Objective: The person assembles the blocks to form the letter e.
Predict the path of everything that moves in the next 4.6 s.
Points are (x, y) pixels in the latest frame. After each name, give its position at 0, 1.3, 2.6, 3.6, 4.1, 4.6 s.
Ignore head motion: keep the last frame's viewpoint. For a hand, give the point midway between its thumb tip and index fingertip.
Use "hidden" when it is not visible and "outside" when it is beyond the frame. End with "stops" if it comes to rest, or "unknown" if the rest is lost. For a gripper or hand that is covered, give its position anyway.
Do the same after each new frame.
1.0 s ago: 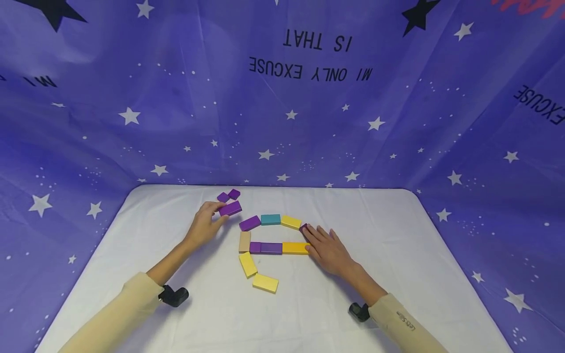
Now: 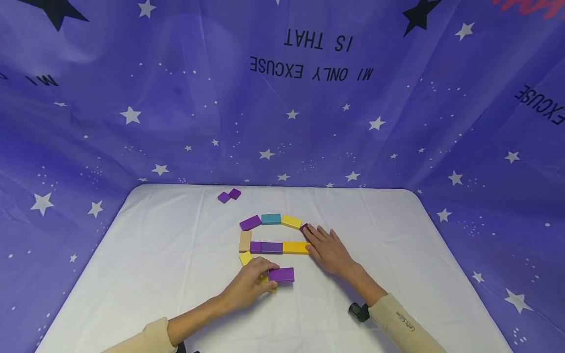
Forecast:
purple rectangular block: (282, 275) (289, 287) stops
left hand: (276, 278) (286, 289) (284, 288) (284, 282) (254, 231) (223, 200)

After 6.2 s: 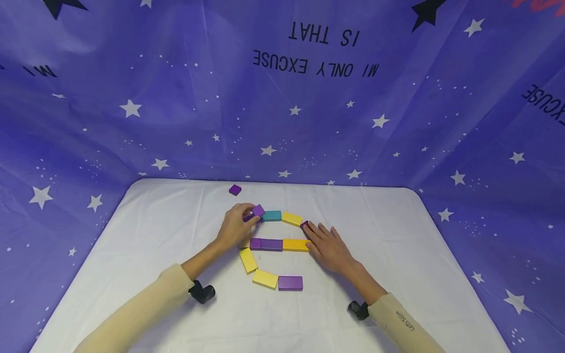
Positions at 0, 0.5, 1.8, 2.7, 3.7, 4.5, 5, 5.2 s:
small purple square block: (258, 211) (293, 251) (309, 278) stops
left hand: (255, 214) (291, 254) (307, 283) (308, 285) (273, 234) (230, 195) stops

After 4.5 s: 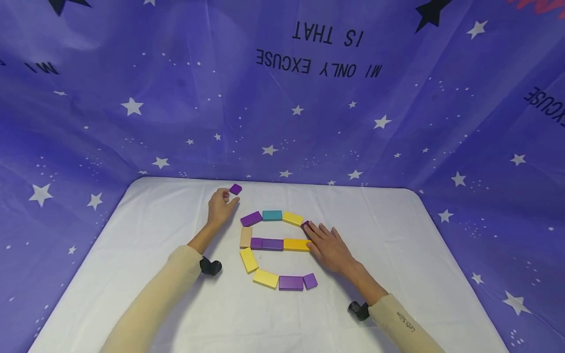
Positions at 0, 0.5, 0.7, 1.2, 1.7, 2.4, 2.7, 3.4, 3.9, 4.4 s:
small purple square block: (236, 189) (236, 189) (236, 189) (240, 193) (271, 214) (312, 263) (318, 271) (321, 273) (322, 274) hidden
left hand: (231, 195) (232, 190) (231, 191) (237, 196) (268, 218) (309, 267) (315, 277) (318, 279) (318, 280) unknown

